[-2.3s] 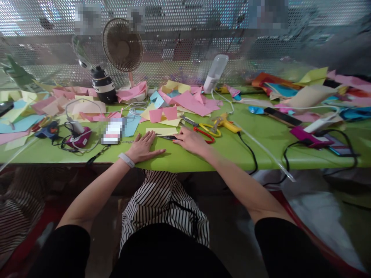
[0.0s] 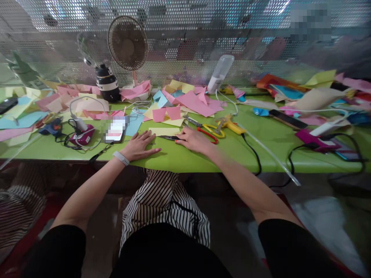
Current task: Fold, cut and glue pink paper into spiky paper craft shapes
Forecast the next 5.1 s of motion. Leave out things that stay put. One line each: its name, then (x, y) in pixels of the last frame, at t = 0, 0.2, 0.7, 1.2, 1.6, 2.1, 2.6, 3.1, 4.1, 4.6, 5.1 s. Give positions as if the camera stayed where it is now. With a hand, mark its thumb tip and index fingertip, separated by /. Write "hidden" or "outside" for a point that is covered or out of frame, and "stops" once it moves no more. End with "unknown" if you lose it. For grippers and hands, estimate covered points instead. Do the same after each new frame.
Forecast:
red utility knife: (174, 138) (174, 139) (173, 139) (172, 138) (171, 138) (170, 138) (170, 139) (168, 138) (168, 140) (207, 130) (215, 135)
left hand: (159, 150)/(155, 134) (158, 149)/(154, 133) (158, 149)/(154, 133) (158, 149)/(154, 134) (158, 149)/(154, 134) (158, 150)/(154, 134) (158, 149)/(154, 133) (158, 149)/(154, 133) (155, 143)/(150, 126) (157, 140)/(155, 135) (155, 136)/(154, 137)
right hand: (177, 142)/(174, 138) (177, 142)/(174, 138) (176, 142)/(174, 138) (174, 141)/(172, 137) (174, 142)/(172, 138) (172, 141)/(171, 138) (172, 142)/(170, 138) (171, 142)/(169, 138) (171, 143)/(168, 139) (206, 132)/(205, 129) (171, 131)/(166, 129)

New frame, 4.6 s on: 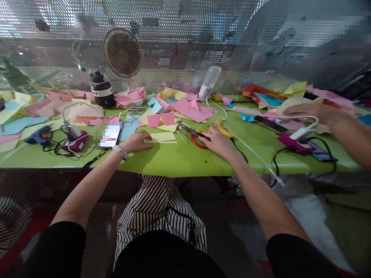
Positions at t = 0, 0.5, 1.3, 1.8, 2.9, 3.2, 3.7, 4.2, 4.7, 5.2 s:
red utility knife: (200, 135) (207, 141) (207, 141) (207, 141) (207, 141) (207, 141) (207, 141) (207, 141) (207, 141) (210, 138)
yellow paper sheet: (162, 137) (161, 141) (159, 147) (158, 145) (193, 125) stops
thin yellow paper strip: hidden hidden (147, 138) (134, 129) (158, 134) (160, 143) (164, 139) (158, 132) stops
left hand: (152, 146)/(151, 141) (151, 142)/(149, 143) (141, 145)/(144, 138) (135, 133)/(137, 127) (151, 134)/(155, 130) (159, 144)/(161, 136) (164, 142)/(161, 145) (161, 132)/(158, 138) stops
right hand: (199, 138)/(198, 135) (166, 137)/(161, 135) (163, 139)/(158, 135) (160, 150)/(162, 143) (164, 132)/(167, 137) (161, 142)/(164, 146) (167, 138)/(172, 146) (191, 121)/(192, 127) (205, 133)/(204, 130) (202, 127)/(201, 129)

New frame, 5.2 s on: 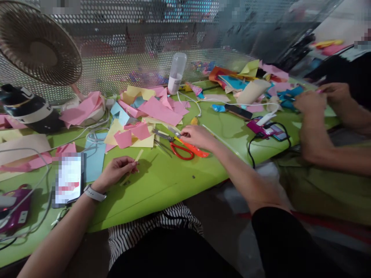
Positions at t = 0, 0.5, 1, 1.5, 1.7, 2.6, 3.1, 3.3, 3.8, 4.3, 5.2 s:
red utility knife: (191, 147) (184, 141) stops
thin yellow paper strip: (136, 161) (137, 160) (137, 162) (137, 162) (137, 162) (137, 162) (135, 162) (129, 162) (127, 154) (124, 154) (124, 163)
black-handled scissors: hidden hidden hidden (160, 117) (160, 117) (160, 117) (160, 117) (164, 123) (159, 165) (158, 162) (150, 156)
large pink paper sheet: (161, 111) (161, 111) (153, 108) (155, 102) (155, 106) (160, 107) (161, 120) stops
left hand: (139, 163)/(137, 167) (139, 165)/(138, 167) (138, 166)/(138, 170) (139, 166)/(138, 170) (138, 166)/(138, 170) (139, 166)/(138, 170) (138, 166)/(137, 170) (133, 161)/(133, 163) (127, 157)/(128, 159) (126, 157)/(126, 159) (127, 166)/(128, 166)
right hand: (181, 137)/(180, 139) (184, 124)/(183, 126) (147, 124)/(150, 116) (156, 101)/(156, 98) (159, 104)/(157, 96) (167, 122)/(166, 118) (165, 114)/(167, 114) (169, 122)/(172, 122) (167, 170)/(164, 164) (166, 168)/(167, 163) (158, 161)/(154, 155)

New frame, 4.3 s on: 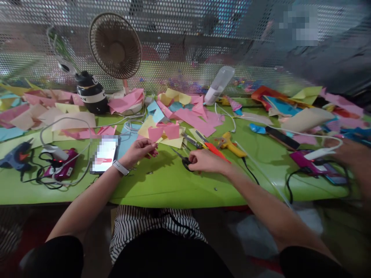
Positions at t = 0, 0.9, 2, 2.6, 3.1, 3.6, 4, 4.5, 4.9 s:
thin yellow paper strip: (157, 143) (153, 151) (151, 154) (151, 155) (151, 156) (151, 156) (151, 156) (151, 156) (151, 146)
black-handled scissors: (184, 160) (177, 153) (179, 157) (179, 159) (180, 161) (180, 161) (179, 160) (179, 159) (180, 155)
left hand: (159, 145)/(156, 148) (155, 154)/(155, 155) (156, 157)/(156, 158) (157, 158)/(156, 159) (157, 159)/(157, 160) (157, 160)/(157, 160) (156, 159)/(156, 160) (156, 159)/(156, 159) (152, 146)/(154, 148)
right hand: (190, 168)/(192, 164) (183, 159)/(180, 153) (185, 164)/(183, 159) (185, 165)/(183, 161) (186, 167)/(184, 163) (185, 166)/(183, 163) (185, 164)/(183, 163) (185, 163)/(185, 162) (176, 159)/(182, 159)

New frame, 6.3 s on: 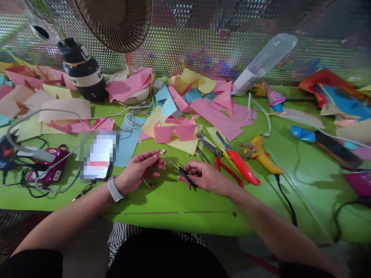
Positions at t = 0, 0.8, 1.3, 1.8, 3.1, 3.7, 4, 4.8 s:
black-handled scissors: (182, 171) (183, 172) (183, 172) (190, 170) (186, 170) (186, 170) (188, 167) (186, 171)
right hand: (176, 182)/(185, 178) (177, 183)/(185, 179) (178, 181)/(185, 178) (184, 180)/(191, 176) (183, 180)/(189, 176) (182, 181)/(190, 177) (184, 177)/(191, 174) (183, 184)/(189, 178)

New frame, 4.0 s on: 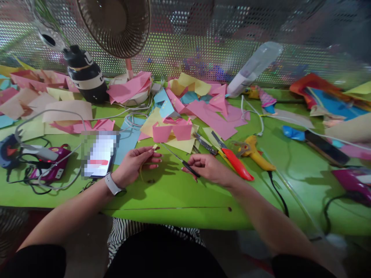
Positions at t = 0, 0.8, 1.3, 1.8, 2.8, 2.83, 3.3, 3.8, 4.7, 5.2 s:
thin yellow paper strip: (154, 148) (155, 149) (156, 151) (155, 151) (153, 150) (153, 150) (154, 154) (154, 154) (149, 160) (152, 165)
left hand: (155, 150)/(157, 150) (157, 152)/(159, 153) (158, 153)/(158, 155) (157, 153)/(159, 154) (156, 151)/(158, 149) (155, 151)/(158, 148) (157, 153)/(159, 153) (157, 154)/(159, 154) (156, 153)/(161, 142) (157, 154)/(155, 133)
right hand: (181, 174)/(188, 171) (180, 180)/(186, 175) (181, 181)/(187, 175) (180, 179)/(185, 175) (183, 177)/(189, 172) (184, 177)/(190, 172) (181, 181)/(187, 175) (181, 181)/(187, 175) (183, 179)/(190, 174) (184, 179)/(191, 175)

